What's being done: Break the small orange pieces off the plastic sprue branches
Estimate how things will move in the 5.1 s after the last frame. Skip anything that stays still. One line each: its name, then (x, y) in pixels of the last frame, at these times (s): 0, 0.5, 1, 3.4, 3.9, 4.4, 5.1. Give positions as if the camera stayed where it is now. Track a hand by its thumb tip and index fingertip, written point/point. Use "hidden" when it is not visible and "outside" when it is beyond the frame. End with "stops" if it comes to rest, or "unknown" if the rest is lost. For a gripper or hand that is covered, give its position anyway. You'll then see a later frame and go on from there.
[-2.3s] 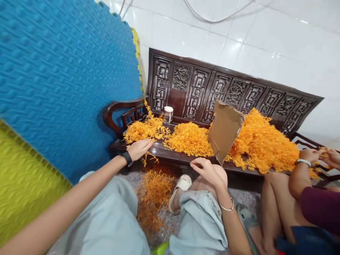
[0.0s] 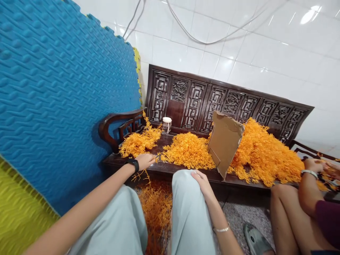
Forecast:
orange plastic sprue branch: (144, 172) (151, 170) (148, 169) hidden (155, 153) (171, 167) (156, 172)
right hand: (191, 171)/(189, 175) (176, 167)/(182, 173) (220, 214)/(219, 213) unknown

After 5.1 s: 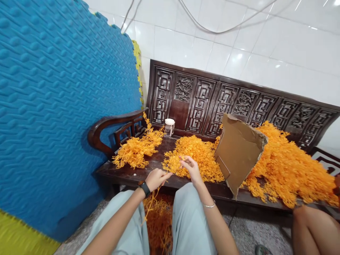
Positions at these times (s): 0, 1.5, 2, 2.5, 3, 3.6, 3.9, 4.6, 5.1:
orange plastic sprue branch: (154, 193) (161, 209) (165, 203) (168, 208) (165, 201) (160, 194) (161, 193) (170, 195) (167, 199)
small orange plastic piece: (182, 158) (229, 145) (208, 141) (202, 140) hidden hidden hidden hidden hidden
left hand: (173, 173)/(162, 187) (178, 193)/(163, 202) (175, 198)/(162, 212) (178, 199)/(165, 211) (174, 191)/(163, 206) (170, 179)/(160, 194) (170, 178)/(160, 194) (178, 167)/(171, 182) (178, 193)/(166, 206)
right hand: (182, 162)/(182, 160) (220, 145)/(220, 142) (209, 141)/(210, 140) (204, 140)/(204, 139) (202, 139)/(202, 139) (171, 165)/(168, 162) (175, 157)/(175, 159) (188, 143)/(187, 143) (214, 138)/(214, 138)

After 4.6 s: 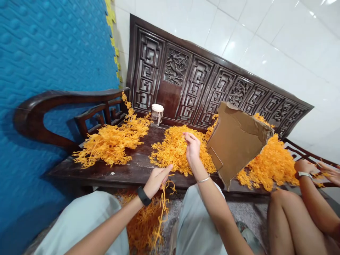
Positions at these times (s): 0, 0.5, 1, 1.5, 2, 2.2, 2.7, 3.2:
orange plastic sprue branch: (163, 200) (158, 202) (154, 222) (158, 218) (152, 210) (147, 202) (145, 196) (147, 204)
left hand: (172, 164)/(163, 182) (171, 194)/(156, 211) (170, 210)/(151, 218) (173, 211)/(153, 220) (167, 194)/(151, 212) (158, 181)/(148, 204) (153, 173)/(144, 196) (154, 176)/(145, 200)
right hand: (184, 134)/(183, 134) (212, 129)/(211, 129) (204, 131)/(205, 128) (197, 127)/(195, 127) (200, 132)/(199, 129) (188, 138)/(185, 140) (157, 174)/(154, 161) (172, 151)/(169, 152)

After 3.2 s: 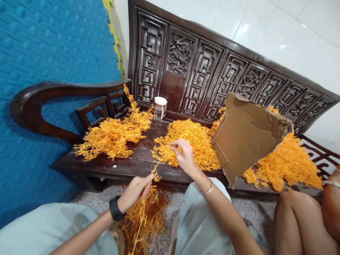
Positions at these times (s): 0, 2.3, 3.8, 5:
orange plastic sprue branch: (144, 200) (154, 208) (152, 208) (146, 189)
left hand: (153, 172)/(143, 195) (168, 197)/(153, 206) (165, 191)/(151, 202) (149, 170)/(145, 189)
right hand: (172, 147)/(169, 147) (208, 122)/(208, 123) (211, 126)/(210, 123) (159, 168)/(157, 149)

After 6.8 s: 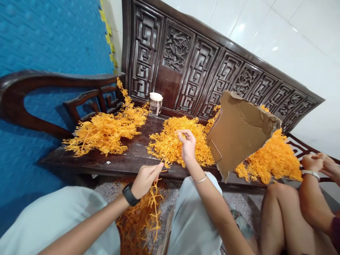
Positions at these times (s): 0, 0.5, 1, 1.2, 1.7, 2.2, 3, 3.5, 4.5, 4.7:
orange plastic sprue branch: (155, 190) (159, 205) (141, 196) (138, 198) (142, 199) (139, 197) (140, 186) (138, 191) (153, 197) (166, 206)
small orange plastic piece: (178, 132) (221, 124) (200, 133) (201, 136) (199, 136) hidden hidden hidden hidden hidden
small orange plastic piece: hidden hidden hidden hidden hidden hidden hidden hidden (179, 137) (221, 128)
left hand: (162, 164)/(154, 182) (172, 188)/(161, 203) (149, 192)/(140, 205) (147, 190)/(138, 202) (151, 191)/(142, 203) (146, 179)/(138, 195) (144, 172)/(141, 185) unknown
right hand: (179, 133)/(180, 134) (220, 127)/(220, 128) (201, 135)/(201, 134) (200, 137)/(201, 137) (198, 137)/(200, 137) (202, 133)/(203, 135) (141, 173)/(138, 161) (136, 176)/(137, 173) (182, 136)/(180, 140) (216, 126)/(210, 129)

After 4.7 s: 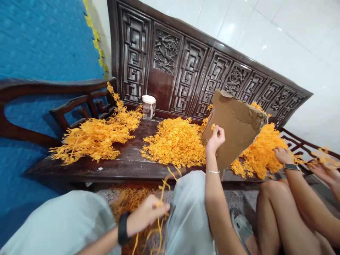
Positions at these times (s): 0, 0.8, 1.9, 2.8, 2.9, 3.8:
orange plastic sprue branch: (159, 209) (158, 229) (152, 201) (142, 201) (138, 210) hidden
small orange plastic piece: (214, 127) (193, 133) hidden hidden hidden hidden
left hand: (173, 198)/(156, 212) (163, 204)/(152, 220) (156, 178)/(158, 193) (142, 217)/(141, 209) (143, 200)/(138, 198) (95, 150)/(94, 143)
right hand: (208, 125)/(202, 128) (193, 133)/(193, 134) (199, 133)/(199, 135) (213, 135)/(211, 138) (212, 135)/(210, 138) (109, 157)/(112, 158)

